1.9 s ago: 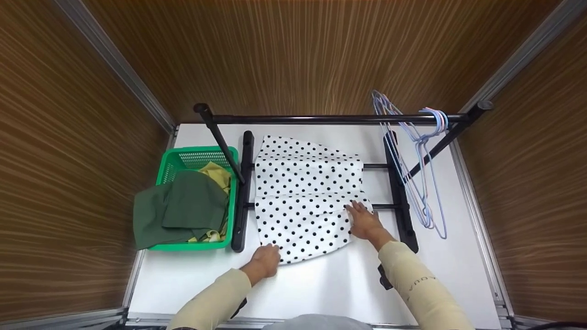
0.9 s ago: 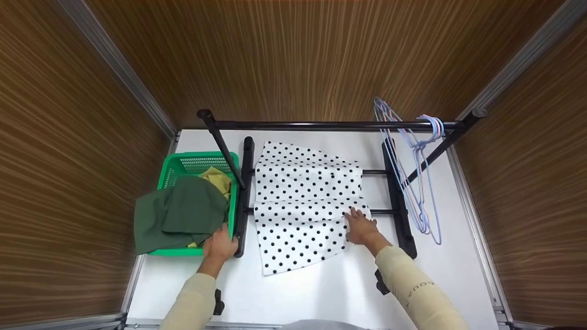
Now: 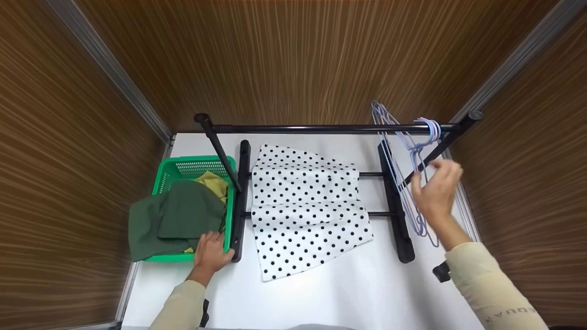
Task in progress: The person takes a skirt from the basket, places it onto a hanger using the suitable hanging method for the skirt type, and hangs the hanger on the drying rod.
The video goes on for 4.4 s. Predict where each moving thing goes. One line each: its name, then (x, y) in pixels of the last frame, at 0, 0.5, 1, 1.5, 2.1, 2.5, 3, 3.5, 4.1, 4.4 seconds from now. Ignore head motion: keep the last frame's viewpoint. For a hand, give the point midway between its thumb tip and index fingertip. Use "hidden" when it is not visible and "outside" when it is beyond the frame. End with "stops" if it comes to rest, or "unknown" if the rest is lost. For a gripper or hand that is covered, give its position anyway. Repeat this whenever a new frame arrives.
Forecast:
blue wire hanger: (421, 172) (423, 172) (424, 174) (424, 179) (424, 175) (406, 177) (415, 174) (410, 177) stops
bunch of blue and pink hangers: (405, 172) (405, 172) (405, 172) (405, 172) (405, 172) (405, 172) (405, 172) (405, 172) (396, 161) (395, 161)
left hand: (234, 239) (234, 241) (234, 241) (234, 242) (234, 243) (234, 242) (241, 229) (326, 201) (380, 213) (376, 211)

